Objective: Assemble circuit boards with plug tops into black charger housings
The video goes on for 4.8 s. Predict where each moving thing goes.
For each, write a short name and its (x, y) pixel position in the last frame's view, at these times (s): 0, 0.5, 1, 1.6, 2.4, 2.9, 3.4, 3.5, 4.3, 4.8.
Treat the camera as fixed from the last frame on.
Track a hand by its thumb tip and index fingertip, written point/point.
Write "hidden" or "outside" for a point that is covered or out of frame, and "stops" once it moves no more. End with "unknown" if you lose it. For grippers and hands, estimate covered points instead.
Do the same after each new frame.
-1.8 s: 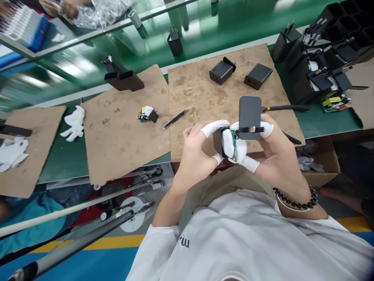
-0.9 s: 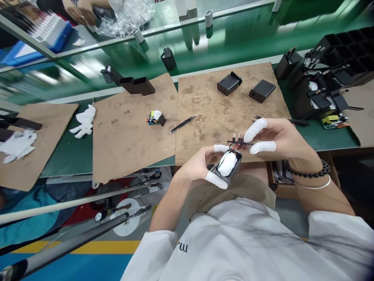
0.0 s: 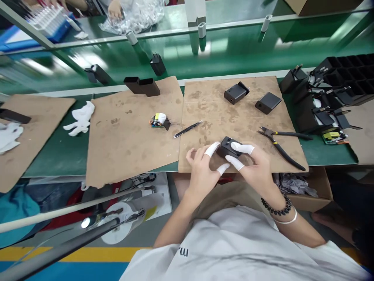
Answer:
black charger housing: (228, 150) (228, 150) (227, 155) (229, 154) (235, 157) (231, 157) (232, 164) (228, 163) (239, 168) (213, 153)
circuit board with plug top: (231, 144) (231, 147) (237, 162) (241, 148) hidden hidden hidden (252, 168) (254, 178) (221, 156)
left hand: (222, 160)/(216, 143) (208, 158)/(202, 144) (238, 170)/(219, 141) (225, 164)/(216, 147) (243, 171)/(224, 142) (244, 175)/(223, 149) (230, 182)/(218, 144) (219, 178)/(216, 144) (252, 190)/(227, 150) (199, 145)/(217, 147)
right hand: (230, 156)/(231, 148) (228, 156)/(229, 154) (236, 147)/(221, 153) (234, 157)/(241, 145) (239, 144)/(230, 147) (250, 153)/(226, 160) (245, 151)/(238, 152) (244, 149)/(237, 157) (246, 167)/(239, 156) (245, 150)/(257, 139)

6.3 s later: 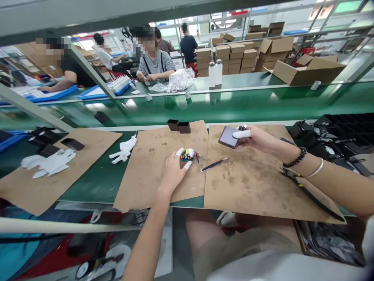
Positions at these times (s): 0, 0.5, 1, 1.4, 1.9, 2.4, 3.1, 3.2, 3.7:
black charger housing: (229, 137) (243, 111) (239, 118) stops
black charger housing: (184, 127) (184, 127) (184, 129) (264, 177) (282, 181) (270, 180) (275, 186) (279, 188) (290, 197)
circuit board with plug top: (188, 155) (190, 154) (190, 157) (203, 160) (294, 200) (313, 204) (315, 200) (313, 198) (323, 210)
left hand: (188, 161)/(184, 149) (189, 161)/(188, 148) (192, 162)/(185, 147) (206, 168)/(196, 153) (288, 228)/(302, 219) (272, 194)/(259, 161) (281, 204)/(269, 167) (281, 209)/(273, 171) (278, 207)/(293, 183)
right hand: (230, 135)/(233, 134) (236, 94)/(236, 92) (180, 132)/(182, 127) (266, 178)/(252, 172) (288, 211)/(262, 192) (311, 214)/(306, 189) (311, 209)/(306, 186) (306, 207)/(305, 185) (314, 213)/(320, 191)

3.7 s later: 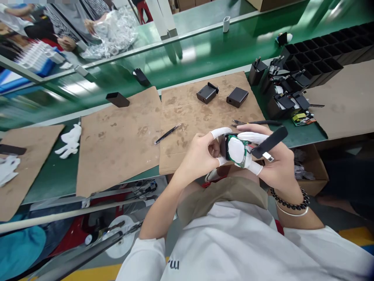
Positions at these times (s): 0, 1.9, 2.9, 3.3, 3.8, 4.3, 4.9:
black charger housing: (224, 146) (212, 159) (211, 161) (211, 160) (207, 158) (209, 159) (210, 159)
circuit board with plug top: (238, 151) (228, 163) (224, 166) (223, 166) (214, 158) stops
left hand: (218, 157)/(231, 132) (203, 172)/(220, 149) (206, 171)/(219, 145) (210, 170)/(218, 147) (205, 166)/(211, 148) (203, 166)/(214, 147) (207, 167)/(214, 149)
right hand: (235, 155)/(234, 134) (227, 175)/(224, 148) (224, 175)/(221, 155) (224, 173)/(224, 168) (216, 163)/(210, 156) (216, 166)/(214, 157) (218, 166)/(213, 153)

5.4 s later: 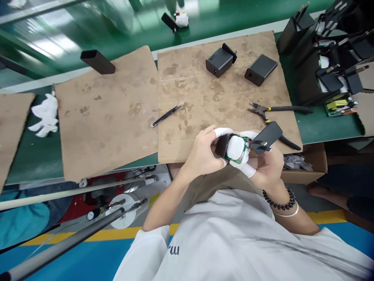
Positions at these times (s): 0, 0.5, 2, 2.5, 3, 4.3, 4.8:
black charger housing: (223, 146) (220, 146) (214, 158) (216, 159) (217, 161) (216, 151) (222, 151)
circuit board with plug top: (238, 148) (232, 147) (239, 166) hidden hidden (228, 153) (225, 146)
left hand: (225, 156)/(234, 138) (204, 120)/(214, 106) (228, 176)/(225, 139) (226, 174)/(230, 141) (222, 172)/(236, 142) (223, 167)/(226, 138) (231, 175)/(227, 138)
right hand: (232, 160)/(239, 139) (226, 157)/(232, 136) (243, 175)/(246, 150) unknown

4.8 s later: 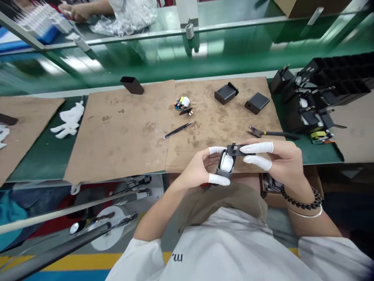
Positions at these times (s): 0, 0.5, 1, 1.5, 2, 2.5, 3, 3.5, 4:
black charger housing: (226, 164) (218, 143) (212, 137) (213, 152) (208, 164) (176, 155) (91, 164) (174, 103) hidden
circuit board with plug top: (228, 158) (227, 140) (238, 140) (229, 144) (224, 144) (218, 144) hidden hidden hidden
left hand: (233, 185)/(230, 153) (225, 153)/(219, 135) (190, 156)/(182, 143) (221, 167)/(209, 143) (236, 164)/(220, 148) (203, 145)/(207, 146) (207, 153)/(180, 144) (178, 138)/(174, 118) (145, 89)/(141, 77)
right hand: (242, 158)/(240, 152) (225, 148)/(220, 142) (222, 152)/(221, 143) (219, 154)/(225, 148) (228, 142)/(218, 149) (228, 153)/(227, 122) (197, 165)/(187, 145) (208, 113)/(209, 95) (201, 53)/(203, 47)

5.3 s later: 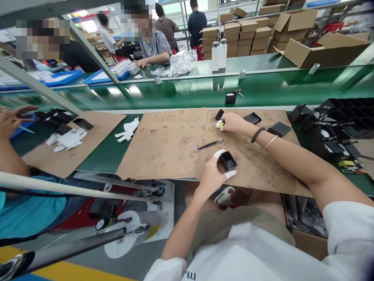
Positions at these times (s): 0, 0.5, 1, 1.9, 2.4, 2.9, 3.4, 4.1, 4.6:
black charger housing: (228, 162) (231, 164) (238, 164) (253, 171) (253, 172) (252, 173) (250, 173) (252, 182) (247, 167)
circuit board with plug top: (220, 123) (245, 143) (277, 159) (274, 178) (273, 177) (270, 177) (265, 177) (255, 178) (251, 163)
left hand: (235, 172)/(225, 150) (242, 175)/(226, 149) (244, 174)/(230, 153) (248, 176)/(266, 157) (254, 177)/(267, 158) (251, 177)/(265, 160) (252, 180)/(264, 160) (259, 200)/(255, 171) (249, 173)/(246, 157)
right hand: (223, 129)/(223, 124) (247, 155)/(242, 139) (276, 166)/(275, 156) (266, 187)/(284, 163) (266, 188)/(280, 162) (263, 189)/(276, 163) (262, 187)/(269, 165) (268, 172)/(266, 164) (255, 168)/(250, 166)

